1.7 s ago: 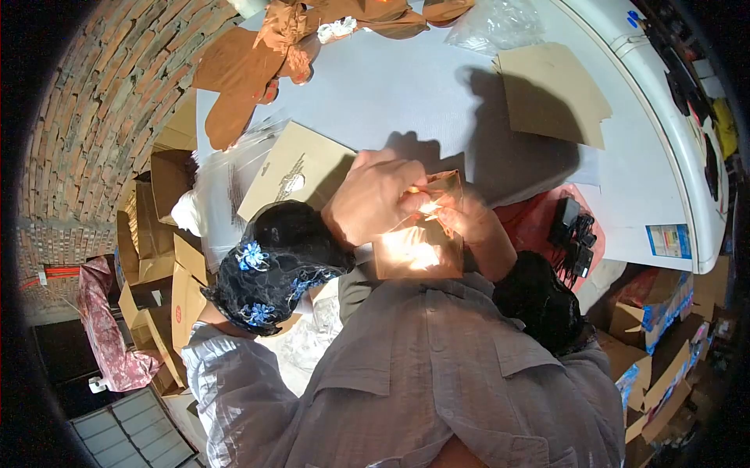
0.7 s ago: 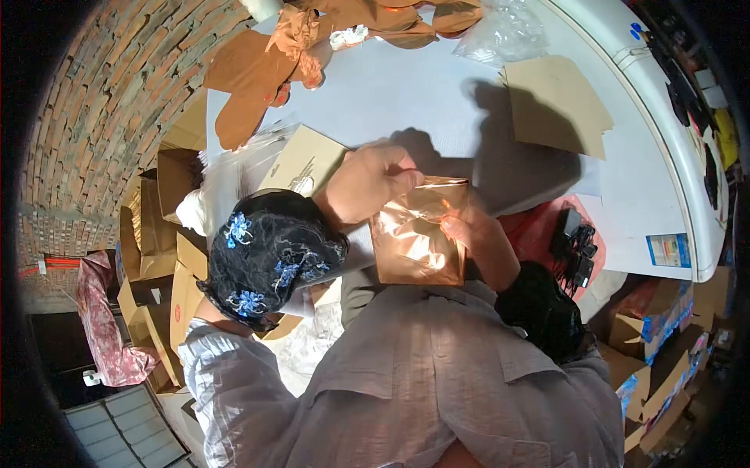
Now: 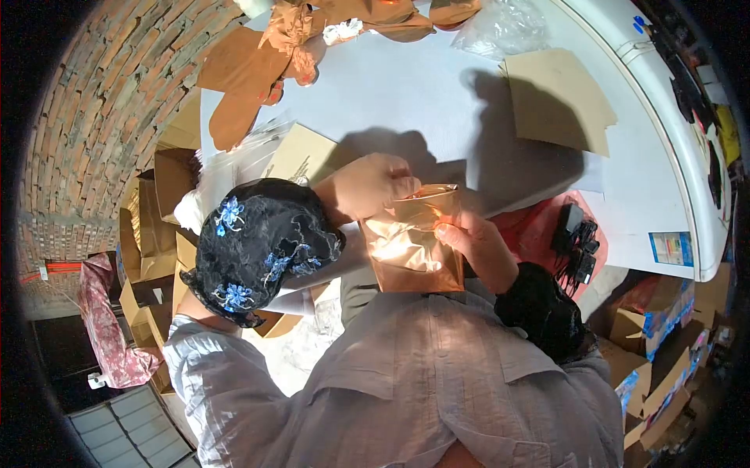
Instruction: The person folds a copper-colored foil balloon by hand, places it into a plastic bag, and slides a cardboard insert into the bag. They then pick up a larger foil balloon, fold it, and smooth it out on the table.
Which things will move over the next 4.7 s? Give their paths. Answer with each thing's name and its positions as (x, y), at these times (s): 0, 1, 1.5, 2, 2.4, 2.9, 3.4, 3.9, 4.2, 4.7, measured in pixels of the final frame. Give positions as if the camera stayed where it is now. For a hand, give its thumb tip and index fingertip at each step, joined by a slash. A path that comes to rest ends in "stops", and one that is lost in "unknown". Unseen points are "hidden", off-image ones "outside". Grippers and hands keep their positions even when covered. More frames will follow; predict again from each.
folded copper foil balloon: (414, 240) (413, 247) (411, 252) (411, 252) (405, 256) (409, 258) (403, 272) (410, 284) (409, 285) (414, 273)
clear plastic bag with cardboard insert: (300, 158) (300, 158) (300, 158) (300, 158) (300, 158) (300, 158) (300, 158) (300, 158) (300, 158) (303, 175)
left hand: (417, 186)/(410, 195) (411, 194)/(418, 196) (415, 208)/(419, 205) (415, 210)/(413, 205) (421, 206)/(420, 206) (425, 212)/(421, 210) (416, 221)/(416, 215) (423, 240)/(428, 229) (400, 225)/(408, 212) (316, 245)/(301, 229)
right hand: (440, 227)/(429, 223) (437, 233)/(425, 228) (435, 235)/(422, 229) (433, 236)/(422, 234) (432, 240)/(422, 240) (436, 236)/(421, 236) (429, 252)/(416, 248) (435, 265)/(420, 259) (433, 273)/(420, 267) (440, 259)/(432, 260)

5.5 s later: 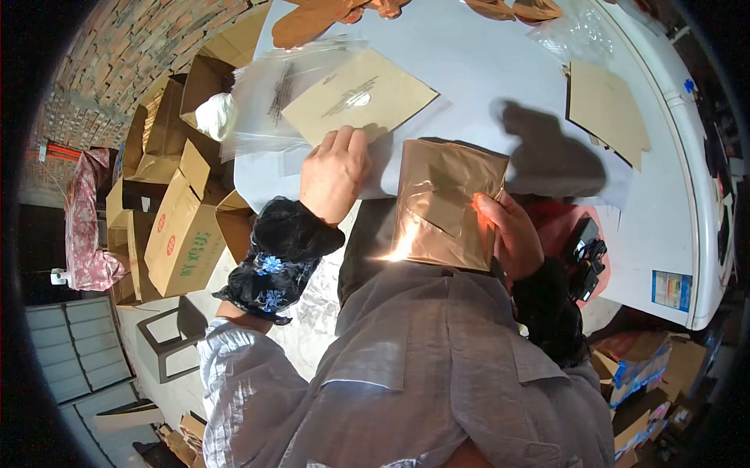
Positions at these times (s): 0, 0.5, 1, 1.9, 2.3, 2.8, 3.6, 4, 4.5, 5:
folded copper foil balloon: (450, 204) (451, 206) (468, 220) (474, 193) (477, 174) (470, 162) (461, 139) (456, 139) (461, 143) (466, 138)
clear plastic bag with cardboard insert: (360, 99) (372, 108) (394, 121) (416, 127) (422, 134) (433, 131) (451, 134) (453, 139) stops
left hand: (361, 153)/(358, 145) (372, 162)/(366, 134) (400, 172)/(392, 144) (413, 167)/(408, 160) (431, 179)/(427, 169) (457, 180)/(457, 168) (476, 189)/(466, 164) (474, 196)/(466, 161) (469, 193)/(472, 163) (469, 188)/(474, 163)
right hand: (485, 199)/(472, 199) (489, 199)/(471, 194) (503, 217)/(486, 208) (507, 209)/(497, 189) (506, 185)/(496, 176) (494, 171)/(487, 163) (478, 169)/(472, 159) (484, 172)/(479, 171) (492, 189)/(480, 186) (498, 184)/(482, 187)

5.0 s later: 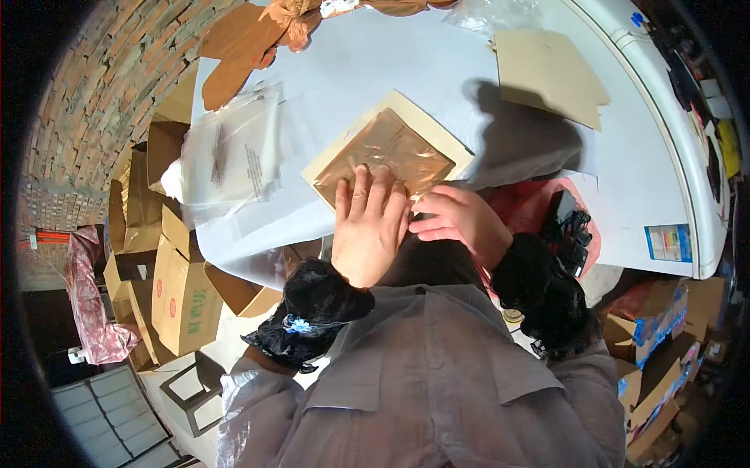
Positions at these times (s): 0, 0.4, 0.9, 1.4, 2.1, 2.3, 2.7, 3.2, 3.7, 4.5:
folded copper foil balloon: (384, 161) (377, 165) (379, 161) (379, 163) (372, 159) (369, 155) (380, 160) (378, 152) (383, 155) (376, 161)
clear plastic bag with cardboard insert: (387, 159) (379, 164) (380, 159) (382, 160) (374, 155) (371, 152) (383, 157) (382, 149) (385, 152) (380, 157)
left hand: (402, 210)/(400, 184) (394, 210)/(390, 186) (394, 203)/(392, 169) (397, 205)/(394, 169) (398, 200)/(396, 161) (401, 195)/(398, 157) (362, 146)/(348, 115) (371, 108)/(387, 90) (372, 107)/(388, 93) (369, 101)/(390, 97)
right hand: (426, 201)/(414, 206) (456, 173)/(454, 150) (438, 223)/(452, 171) (428, 182)/(444, 136) (410, 176)/(415, 130) (410, 161)/(413, 119) (408, 146)/(412, 116) (412, 143)/(423, 109) (409, 179)/(414, 143) (381, 166)/(385, 124)

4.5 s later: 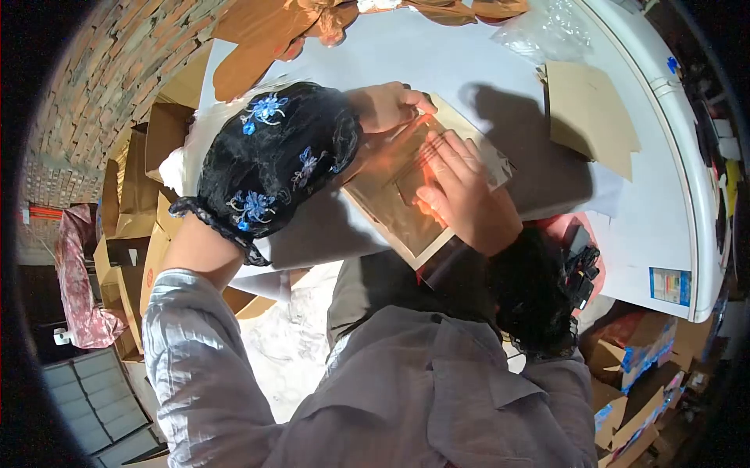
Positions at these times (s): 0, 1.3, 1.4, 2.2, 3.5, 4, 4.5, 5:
folded copper foil balloon: (414, 187) (404, 186) (410, 184) (411, 182) (416, 171) (422, 175) (418, 174) (416, 177)
left hand: (411, 118)/(433, 116) (413, 123)/(427, 118) (415, 126)/(426, 116) (330, 159)/(327, 147) (391, 229)/(360, 196) (391, 232)/(372, 195) (394, 222)/(377, 194) (436, 269)/(421, 238)
right hand: (421, 196)/(432, 150) (421, 192)/(436, 136) (429, 202)/(438, 145) (426, 206)/(440, 153) (393, 210)/(409, 158) (404, 216)/(407, 172) (424, 200)/(407, 167) (429, 194)/(428, 179)

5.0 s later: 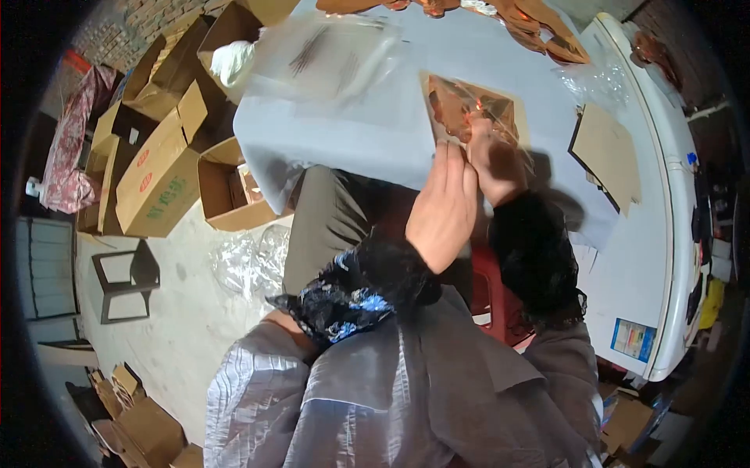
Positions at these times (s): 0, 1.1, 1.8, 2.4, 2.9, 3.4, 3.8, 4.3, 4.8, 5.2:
folded copper foil balloon: (472, 117) (467, 105) (471, 104) (471, 105) (477, 103) (481, 100) stops
clear plastic bag with cardboard insert: (473, 121) (471, 107) (476, 107) (477, 108) (483, 108) stops
left hand: (463, 192)/(463, 158) (468, 144)/(462, 119) (479, 136)/(471, 107) (472, 152)/(467, 120) (488, 99)/(464, 89) (470, 85)/(449, 70) (473, 86)/(455, 71) (471, 101)/(452, 85) (479, 89)/(438, 78) (468, 84)/(449, 78)
right hand: (472, 142)/(475, 131) (465, 124)/(473, 118) (466, 128)/(479, 119) (467, 127)/(476, 114) (469, 119)/(470, 112) (474, 120)/(480, 114) (474, 119)/(477, 107) (467, 122)/(472, 111) (470, 124)/(474, 102) (473, 120)/(480, 108)

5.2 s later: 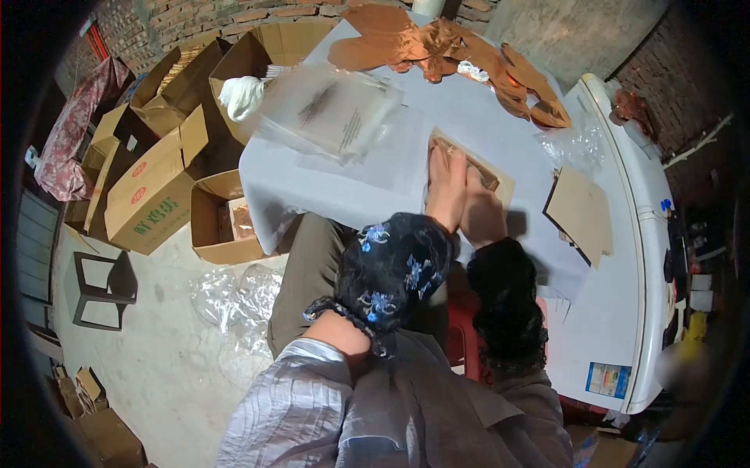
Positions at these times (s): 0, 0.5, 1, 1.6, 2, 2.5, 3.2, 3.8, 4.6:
folded copper foil balloon: (469, 171) (462, 175) (465, 174) (462, 173) (467, 173) (476, 184) (479, 188) (465, 181) (470, 159)
clear plastic bag with cardboard insert: (472, 174) (467, 180) (469, 178) (466, 177) (467, 176) (472, 184) (478, 190) (464, 182) (470, 165)
left hand: (456, 154)/(440, 145) (447, 211)/(440, 178) (451, 188)/(453, 159) (451, 198)/(453, 173) (447, 220)/(455, 195) (451, 172)/(467, 160) (466, 176)/(476, 166) (447, 141)/(449, 137) (447, 144)/(453, 133)
right hand: (458, 185)/(465, 175) (463, 183)/(464, 175) (459, 176)/(464, 176) (451, 179)/(449, 157) (442, 186)/(438, 164) (430, 198)/(442, 181) (429, 202)/(452, 179) (477, 241)/(483, 225) (495, 165)/(493, 163)

